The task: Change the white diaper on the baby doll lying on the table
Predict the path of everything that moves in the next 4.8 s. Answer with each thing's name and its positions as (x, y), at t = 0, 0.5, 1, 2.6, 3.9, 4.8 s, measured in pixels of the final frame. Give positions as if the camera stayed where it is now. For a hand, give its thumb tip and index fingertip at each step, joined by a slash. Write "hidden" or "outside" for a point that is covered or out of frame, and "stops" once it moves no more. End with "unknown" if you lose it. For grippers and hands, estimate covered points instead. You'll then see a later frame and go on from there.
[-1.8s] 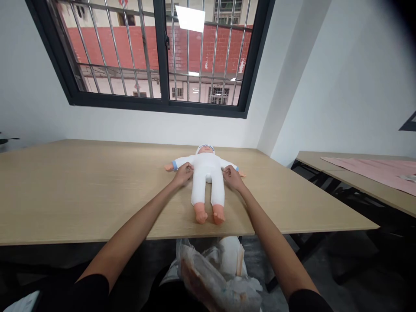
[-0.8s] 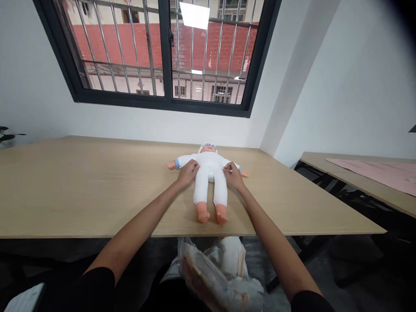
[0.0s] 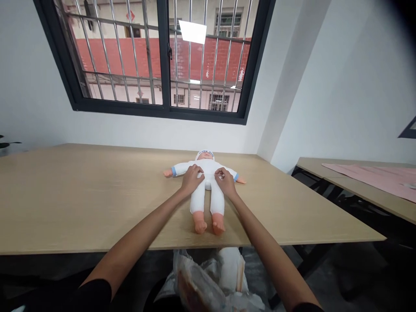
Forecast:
white diaper: (214, 281) (214, 281) (214, 281) (206, 286) (214, 274) (215, 278)
left hand: (202, 175)/(203, 176) (203, 174)/(203, 176) (201, 172)/(202, 176) (190, 278)/(194, 265) unknown
right hand: (218, 177)/(217, 175) (219, 176)/(219, 176) (219, 178)/(217, 178) (208, 304)/(211, 305) (225, 265)/(219, 256) (219, 268)/(215, 254)

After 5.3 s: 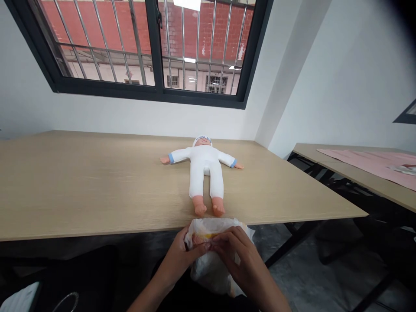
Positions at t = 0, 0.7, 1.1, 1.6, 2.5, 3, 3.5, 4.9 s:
baby doll in white onesie: (205, 163) (205, 163) (205, 163) (205, 163) (205, 163) (205, 163) (205, 162) (207, 142)
right hand: (218, 246)/(214, 245) (218, 248)/(215, 246) (219, 247)/(215, 244) (220, 248)/(212, 240) (224, 245)/(223, 226) (226, 237)/(223, 226) (219, 230)/(213, 215) (226, 197)/(217, 187)

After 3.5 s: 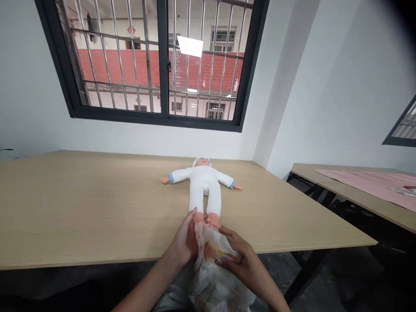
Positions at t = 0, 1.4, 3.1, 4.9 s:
baby doll in white onesie: (205, 184) (206, 165) (203, 184) (202, 183)
white diaper: hidden (230, 204) (203, 209) (203, 209)
left hand: (200, 208)/(209, 220) (204, 126)/(219, 131) (198, 213)/(215, 211) (193, 213)/(192, 215)
right hand: (218, 259)/(212, 241) (226, 220)/(216, 209) (215, 242)/(209, 221) unknown

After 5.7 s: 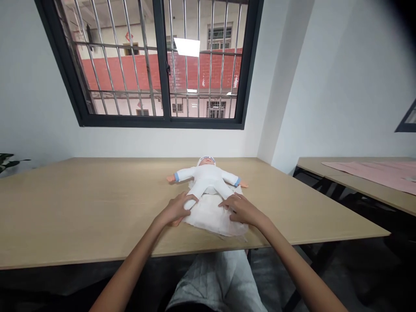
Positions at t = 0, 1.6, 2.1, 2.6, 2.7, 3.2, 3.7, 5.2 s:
white diaper: (212, 211) (211, 179) (211, 181) stops
left hand: (187, 211)/(197, 202) (201, 170)/(198, 176) unknown
right hand: (234, 215)/(220, 207) (230, 169)/(222, 176) (224, 177)/(223, 179) (225, 178)/(225, 181) (225, 178)/(226, 181) (236, 174)/(237, 176) (223, 177)/(221, 178) (222, 185)/(222, 182)

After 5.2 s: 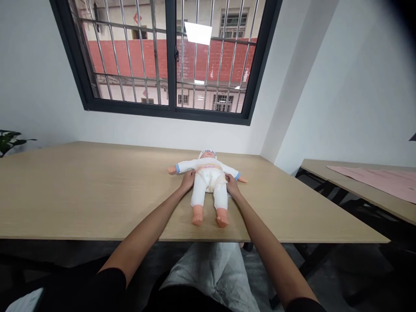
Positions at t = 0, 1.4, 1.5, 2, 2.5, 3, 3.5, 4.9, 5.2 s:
left hand: (197, 172)/(198, 176) (202, 165)/(204, 162) (206, 169)/(208, 163) (207, 170)/(208, 163) (207, 172)/(207, 163) (205, 172)/(210, 164) (209, 175)/(212, 173) stops
right hand: (222, 179)/(223, 176) (223, 170)/(221, 165) (221, 171)/(219, 166) (221, 172)/(218, 168) (221, 172)/(219, 168) (221, 172)/(219, 167) (220, 172)/(218, 168) (220, 171)/(219, 165) (215, 174)/(212, 170)

